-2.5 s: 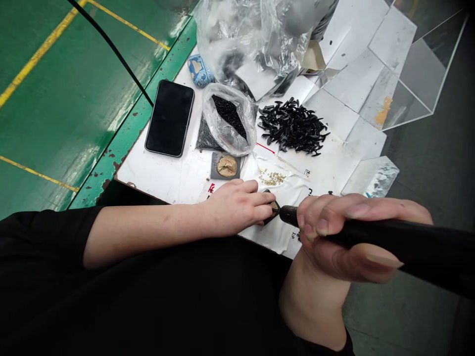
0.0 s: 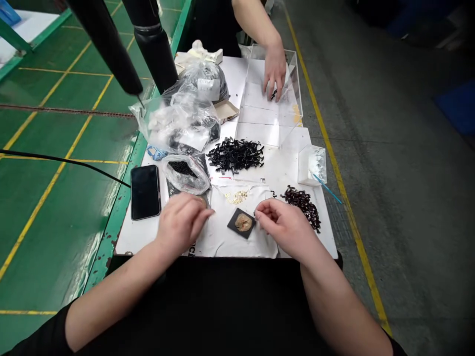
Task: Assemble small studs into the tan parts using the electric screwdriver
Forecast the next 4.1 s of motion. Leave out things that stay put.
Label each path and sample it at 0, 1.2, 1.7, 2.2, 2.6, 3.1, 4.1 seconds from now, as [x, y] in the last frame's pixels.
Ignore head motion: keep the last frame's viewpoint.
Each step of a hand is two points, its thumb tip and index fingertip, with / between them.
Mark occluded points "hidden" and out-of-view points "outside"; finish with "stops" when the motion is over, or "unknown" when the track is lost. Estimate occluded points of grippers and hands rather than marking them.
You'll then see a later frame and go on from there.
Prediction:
thin blue brush: [327, 189] [327, 189] [327, 189] [329, 190] [337, 185] [333, 207] [278, 222]
small dark red plastic part: [256, 215] [242, 223] stops
left hand: [211, 211]/[204, 214] [243, 245]/[238, 242] [239, 243]/[237, 242] [240, 243]/[238, 242] [239, 244]/[239, 244] [233, 237]/[243, 234] [235, 238]/[242, 231]
right hand: [257, 214]/[256, 216] [247, 223]/[241, 223] [300, 212]/[297, 202] [333, 201]/[340, 187] [337, 189]/[336, 184] [349, 213]/[357, 210] [293, 222]/[297, 219]

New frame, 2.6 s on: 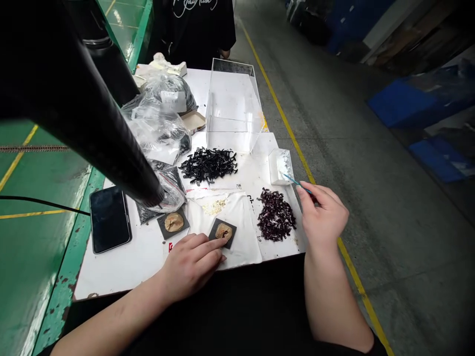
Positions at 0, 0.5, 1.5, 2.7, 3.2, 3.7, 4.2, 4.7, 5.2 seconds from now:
thin blue brush: [301, 185] [297, 208] [255, 228] [313, 177] [300, 179] [293, 189] stops
left hand: [221, 258]/[221, 257] [213, 252]/[223, 247] [217, 252]/[223, 242] [211, 253]/[223, 244] [208, 250]/[221, 242] [214, 249]/[218, 251] [218, 253]/[214, 253] stops
right hand: [301, 188]/[301, 183] [311, 211]/[317, 208] [268, 226]/[271, 222] [322, 184]/[324, 178] [305, 184]/[304, 179] [282, 205]/[303, 189] [214, 184]/[210, 184] [216, 181]/[214, 184] [210, 179]/[212, 182]

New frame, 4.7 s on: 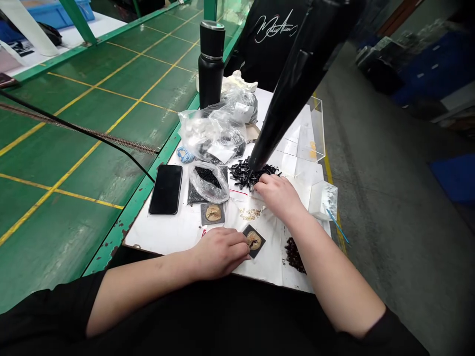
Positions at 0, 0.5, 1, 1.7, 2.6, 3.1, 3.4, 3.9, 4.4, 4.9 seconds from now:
small black T-shaped plastic part: hidden hidden [269, 197] [265, 237] [260, 238] [259, 241] stops
left hand: [251, 257]/[244, 255] [252, 257]/[245, 254] [249, 250]/[251, 249] [246, 241]/[251, 238] [246, 243]/[255, 238] [248, 246]/[254, 239] stops
right hand: [261, 190]/[256, 192] [256, 186]/[255, 190] [273, 202]/[274, 200] [268, 240]/[267, 234] [263, 238]/[263, 243] [265, 239]/[260, 242] [273, 239]/[269, 235] [292, 239]/[288, 236] [270, 241]/[264, 238] [265, 216]/[262, 217]

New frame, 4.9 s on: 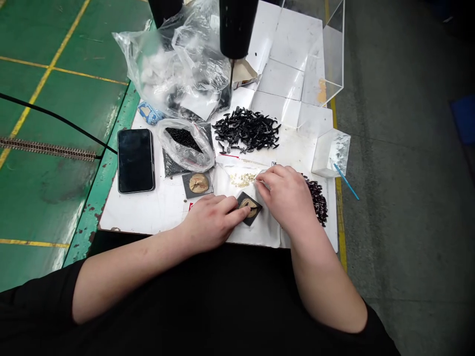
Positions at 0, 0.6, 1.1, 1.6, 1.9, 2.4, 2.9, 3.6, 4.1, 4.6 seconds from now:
right hand: [258, 181]/[256, 182] [259, 179]/[258, 184] [256, 183]/[256, 186] [257, 182]/[256, 188] [259, 198]/[255, 199] [258, 212]/[254, 212] [260, 214]/[253, 211] [260, 215]/[253, 211] [284, 166]/[280, 171] unknown

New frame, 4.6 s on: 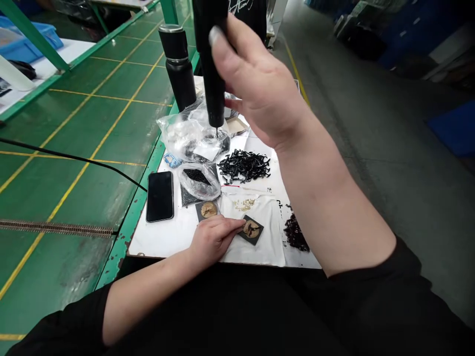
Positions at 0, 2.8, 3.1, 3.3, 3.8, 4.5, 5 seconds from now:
black electric screwdriver: hidden hidden hidden hidden [310, 208] [214, 9] [214, 9]
small black T-shaped plastic part: [255, 229] hidden hidden hidden hidden [257, 234] [278, 211]
small dark red plastic part: hidden hidden hidden hidden hidden [253, 237] [273, 213]
left hand: [240, 229]/[245, 225] [253, 237]/[252, 232] [251, 236]/[252, 232] [250, 235]/[253, 232] [256, 242]/[254, 231] [258, 243]/[258, 226] [208, 184]/[207, 187]

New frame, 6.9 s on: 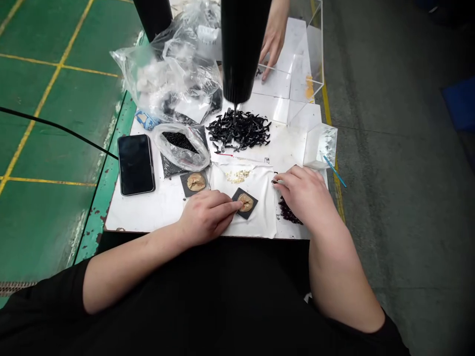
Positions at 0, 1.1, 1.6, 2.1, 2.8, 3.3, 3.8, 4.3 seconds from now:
thin blue brush: [335, 171] [335, 171] [335, 171] [349, 164] [393, 175] [295, 203] [288, 201] [287, 205]
small dark red plastic part: [275, 181] [245, 204] stops
left hand: [235, 211]/[242, 205] [243, 216]/[246, 210] [242, 216]/[245, 211] [242, 214]/[241, 212] [243, 214]/[241, 211] [243, 217]/[241, 211] stops
right hand: [278, 184]/[275, 182] [250, 202]/[247, 202] [389, 185]/[389, 174] [351, 172]/[357, 167] [416, 181]/[433, 181] [316, 200]/[323, 195] [305, 199]/[311, 194] [304, 206]/[311, 203]

